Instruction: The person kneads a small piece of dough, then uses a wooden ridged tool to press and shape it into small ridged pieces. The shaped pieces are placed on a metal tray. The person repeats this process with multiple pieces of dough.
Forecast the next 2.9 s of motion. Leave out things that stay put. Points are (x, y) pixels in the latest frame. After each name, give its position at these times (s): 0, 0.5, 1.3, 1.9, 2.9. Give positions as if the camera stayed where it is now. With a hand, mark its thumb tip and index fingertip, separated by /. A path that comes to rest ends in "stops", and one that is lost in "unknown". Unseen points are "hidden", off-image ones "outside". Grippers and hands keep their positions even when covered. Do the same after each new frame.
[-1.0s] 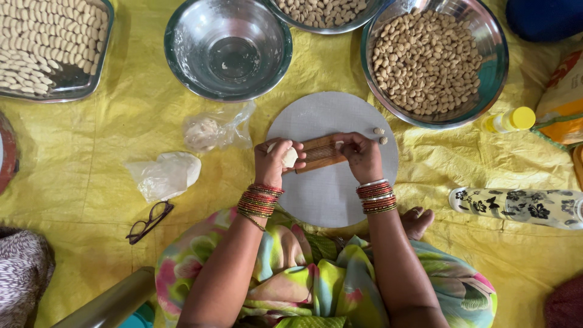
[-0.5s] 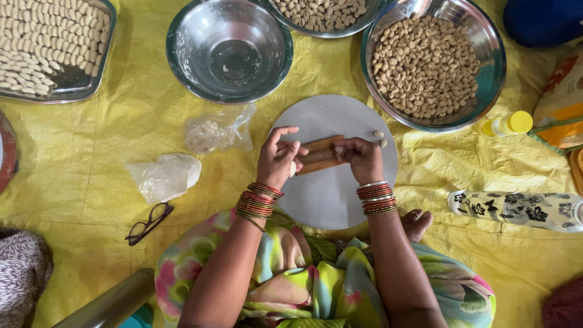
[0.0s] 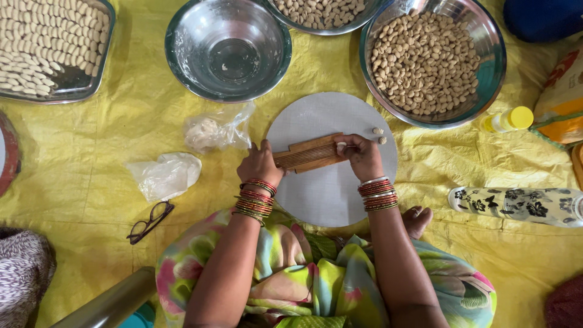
small dough piece: (341, 148) (345, 145) (324, 150) (326, 152) (331, 149)
left hand: (287, 172)/(265, 147) (293, 171)/(278, 145) (309, 147)/(297, 155) (309, 151)/(291, 158) (307, 152)/(289, 158)
right hand: (344, 148)/(337, 140) (344, 145)/(341, 140) (328, 151)/(325, 145) (332, 152)/(330, 146) (339, 150)/(337, 146)

